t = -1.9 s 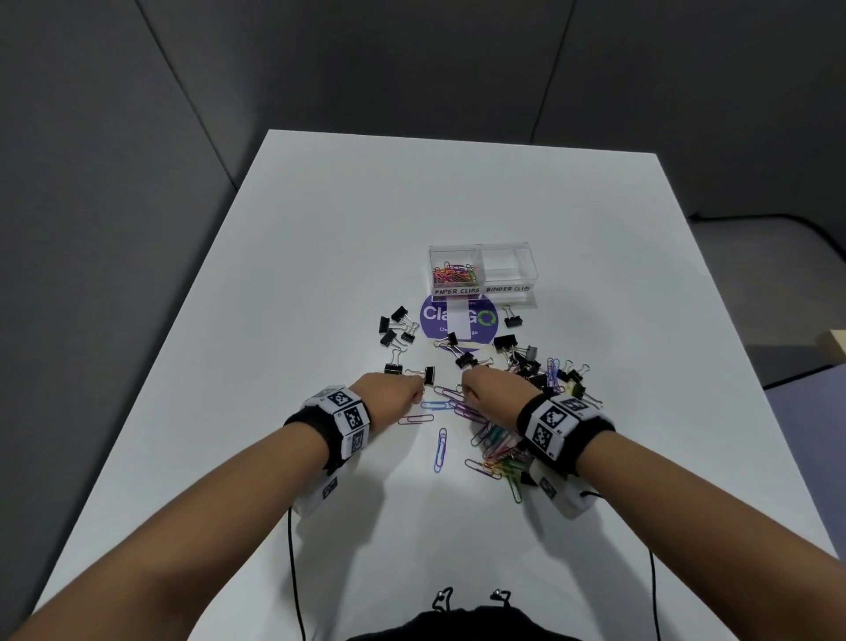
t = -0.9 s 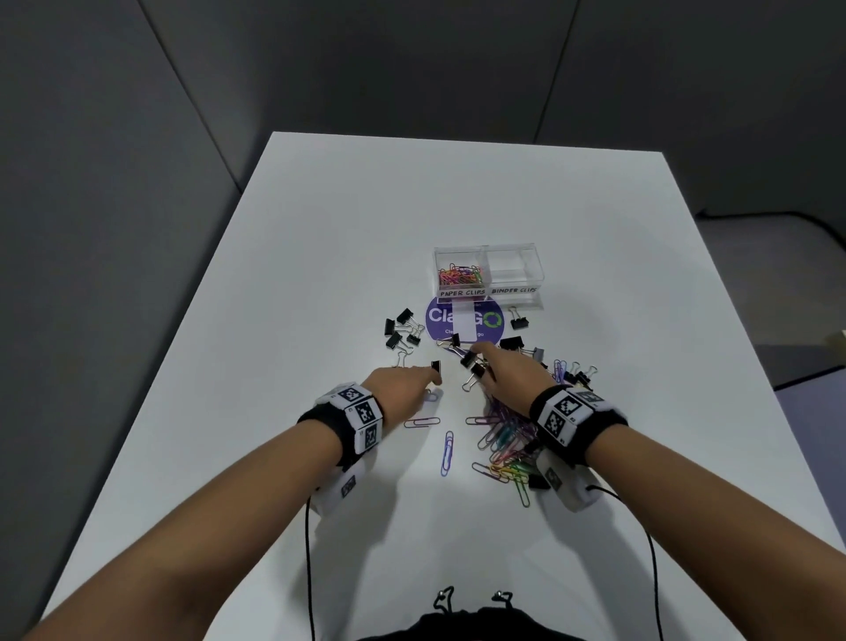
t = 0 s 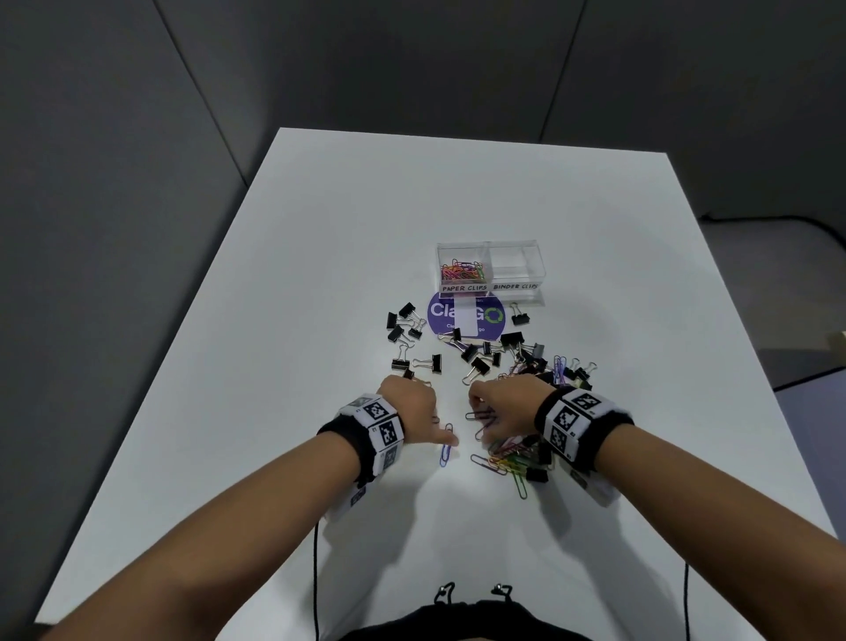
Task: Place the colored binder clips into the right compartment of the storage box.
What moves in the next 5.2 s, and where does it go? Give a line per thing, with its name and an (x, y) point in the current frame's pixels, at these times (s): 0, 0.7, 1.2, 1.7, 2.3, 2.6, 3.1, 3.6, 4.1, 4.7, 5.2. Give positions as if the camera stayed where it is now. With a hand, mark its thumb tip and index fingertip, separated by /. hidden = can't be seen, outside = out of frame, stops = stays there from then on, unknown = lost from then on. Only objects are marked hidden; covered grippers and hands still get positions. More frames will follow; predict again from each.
blue paper clip: (447, 445) (439, 399) hidden hidden hidden hidden hidden hidden hidden hidden hidden
left hand: (455, 439)/(413, 422) (436, 392)/(428, 394) (421, 388)/(408, 389) (413, 412)/(405, 398) (422, 355)/(408, 359) (418, 299)/(407, 305) (464, 246)/(466, 250) (505, 311)/(515, 304) (457, 365)/(483, 356) (481, 368)/(471, 349) (466, 363)/(466, 351)
right hand: (483, 440)/(479, 403) (481, 411)/(479, 405) (480, 400)/(467, 391) (480, 454)/(487, 447) (463, 359)/(472, 360) (466, 257)/(467, 261) (496, 252)/(488, 249) (568, 347)/(566, 339) (542, 385)/(539, 367) (504, 365)/(515, 370) (542, 360)/(524, 342)

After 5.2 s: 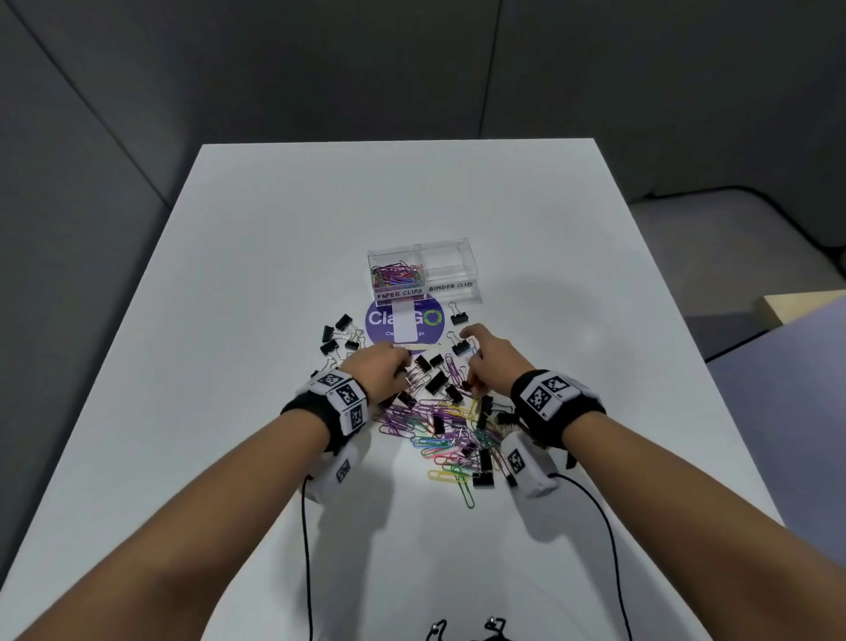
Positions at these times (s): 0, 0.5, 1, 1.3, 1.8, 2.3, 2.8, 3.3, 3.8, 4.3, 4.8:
bunch of purple paper clips: hidden hidden hidden hidden hidden hidden (401, 420) (401, 420) (401, 420) (406, 417) (396, 394)
left hand: (405, 370)/(407, 358) (424, 366)/(412, 355) (409, 356)/(400, 350) (422, 370)/(404, 368) (386, 362)/(388, 364) (421, 378)/(408, 374) (385, 360)/(401, 354) (393, 399)/(388, 395) (387, 389)/(401, 385) (399, 423)/(396, 405) (396, 389)/(401, 386)
right hand: (479, 359)/(460, 343) (447, 364)/(458, 361) (456, 353)/(464, 359) (473, 348)/(472, 358) (468, 387)/(465, 380) (464, 387)/(465, 389) (466, 365)/(452, 364) (449, 397)/(447, 377) (445, 392)/(450, 383) (434, 407)/(441, 400) (448, 373)/(449, 378)

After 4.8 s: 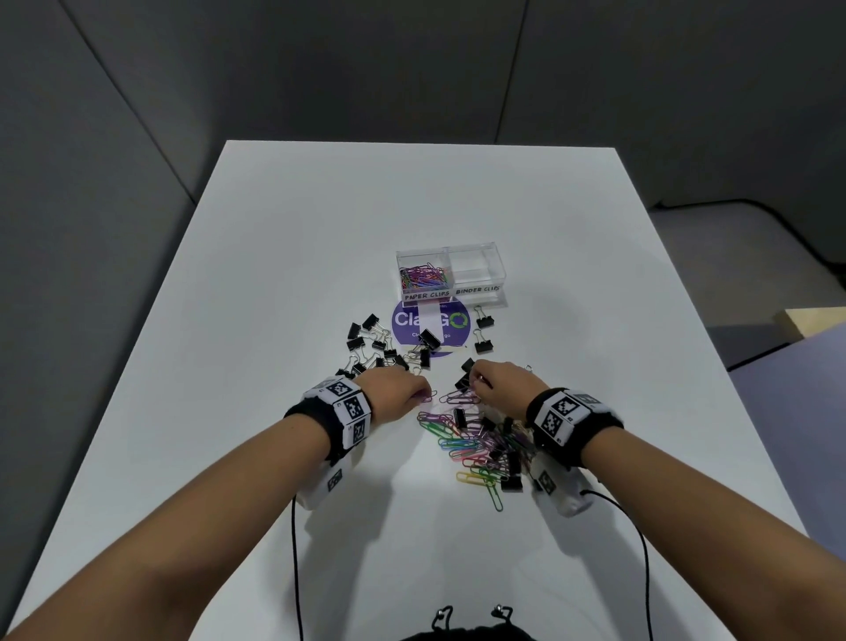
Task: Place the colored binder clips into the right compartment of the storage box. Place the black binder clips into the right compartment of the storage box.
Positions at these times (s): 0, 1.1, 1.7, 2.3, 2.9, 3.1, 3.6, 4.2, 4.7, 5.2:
bunch of purple paper clips: (424, 395) (395, 258) (425, 275) (425, 275) hidden hidden hidden hidden hidden hidden
left hand: (425, 390)/(428, 387) (386, 254)/(395, 252) (438, 313)/(445, 313) (444, 414)/(446, 404) (401, 406)/(410, 405) (405, 405)/(416, 401) (422, 404)/(415, 398) (433, 395)/(429, 379) (437, 391)/(425, 376) (428, 394)/(399, 392)
right hand: (477, 376)/(476, 381) (422, 273)/(410, 256) (503, 332)/(492, 330) (526, 417)/(526, 403) (493, 402)/(496, 403) (504, 391)/(504, 382) (474, 417)/(476, 413) (511, 386)/(510, 389) (507, 382)/(508, 392) (480, 399)/(470, 396)

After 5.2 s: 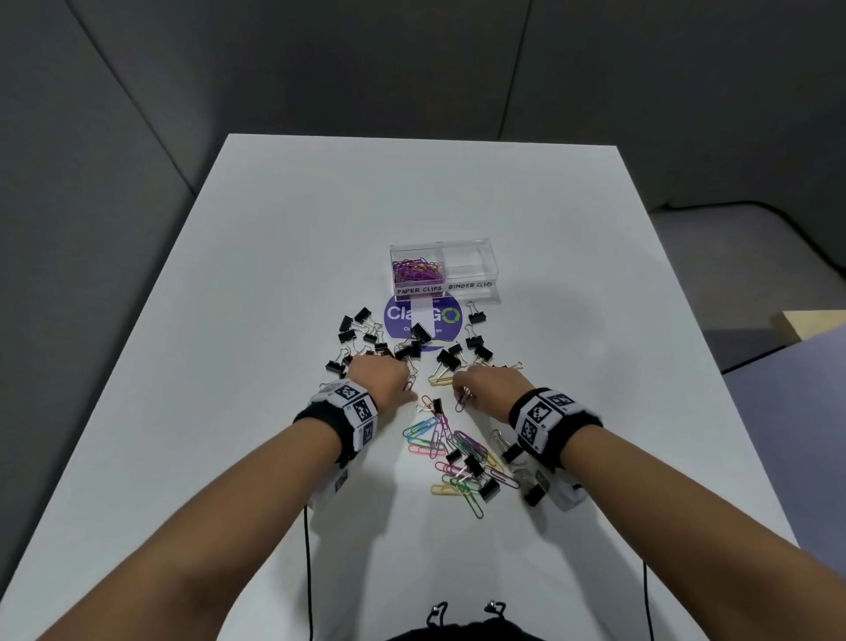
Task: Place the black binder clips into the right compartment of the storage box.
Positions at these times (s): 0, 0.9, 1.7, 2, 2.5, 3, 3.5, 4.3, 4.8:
left hand: (416, 388)/(388, 385) (395, 389)/(415, 368) (431, 402)/(400, 416) (430, 412)/(427, 395) (428, 413)/(420, 401) (418, 417)/(415, 417) (399, 382)/(405, 374) (403, 245)/(403, 247) (426, 265)/(432, 255)
right hand: (468, 394)/(459, 391) (442, 380)/(449, 377) (516, 395)/(520, 403) (499, 446)/(511, 434) (465, 445)/(476, 432) (468, 433)/(477, 431) (458, 338)/(455, 341) (436, 256)/(424, 248) (492, 365)/(480, 358)

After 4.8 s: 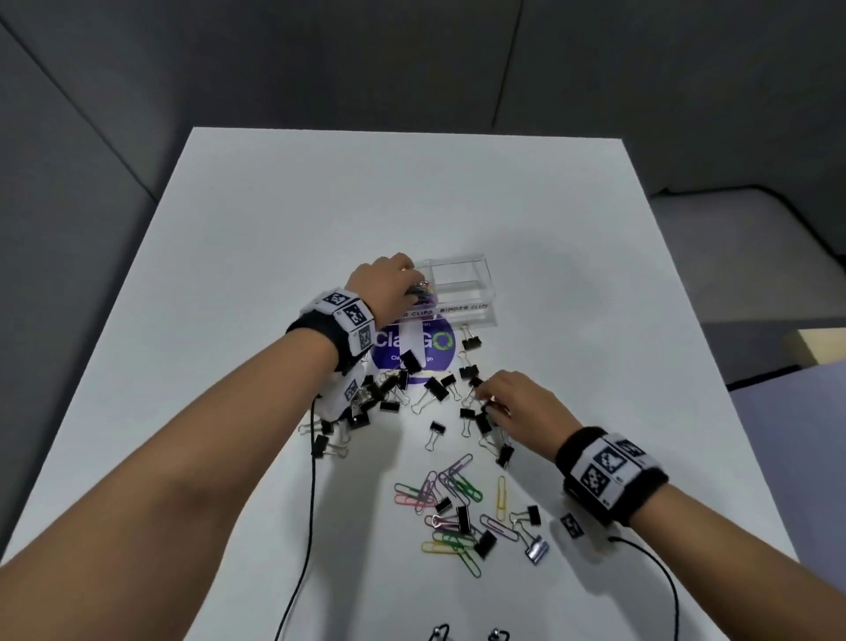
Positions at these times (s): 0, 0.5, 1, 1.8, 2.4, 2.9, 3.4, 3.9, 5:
yellow paper clip: (440, 549) (440, 549) (440, 549) (440, 549) (454, 526) (428, 489) (424, 488) hidden hidden
left hand: (414, 291)/(421, 276) (436, 488)/(427, 463) (417, 450)/(420, 451) (421, 468)/(415, 462) (450, 517)/(446, 487) (422, 478)/(422, 461) (401, 466)/(404, 450) (433, 485)/(426, 465) (418, 484)/(407, 465)
right hand: (488, 404)/(475, 393) (543, 532)/(517, 515) (512, 484)/(517, 493) (493, 480)/(494, 475) (488, 470)/(489, 461) (490, 468)/(484, 459) (491, 456)/(491, 458) (466, 452)/(460, 437) (499, 432)/(482, 407)

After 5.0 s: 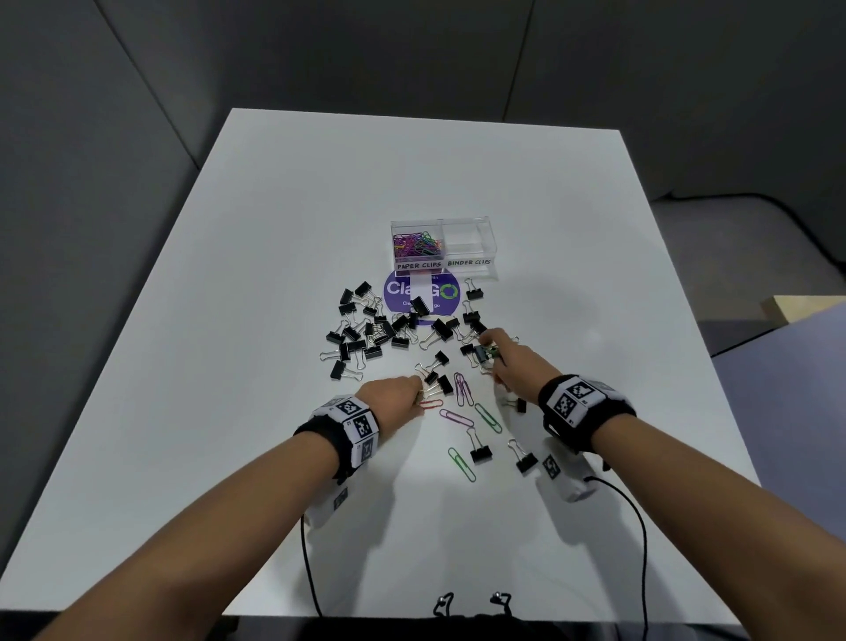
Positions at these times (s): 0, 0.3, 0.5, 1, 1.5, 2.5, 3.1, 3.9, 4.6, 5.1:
green paper clip: (461, 464) (461, 464) (461, 464) (461, 464) (463, 464) (437, 422) hidden hidden hidden hidden
magenta paper clip: (456, 418) (456, 418) (456, 418) (456, 418) (456, 418) (456, 418) (462, 412) (378, 230) hidden hidden
left hand: (423, 405)/(414, 392) (425, 395)/(420, 387) (417, 403)/(440, 390) (443, 406)/(411, 415) (457, 453)/(458, 437) (450, 425)/(423, 413) (460, 413)/(450, 403) (380, 243)/(378, 244) (422, 236)/(431, 216) (400, 333)/(398, 311)
right hand: (496, 360)/(482, 342) (496, 376)/(485, 375) (495, 389)/(467, 373) (483, 418)/(491, 412) (483, 394)/(481, 387) (466, 384)/(471, 387) (480, 361)/(470, 350) (426, 228)/(406, 222) (487, 283)/(477, 276) (459, 342)/(452, 313)

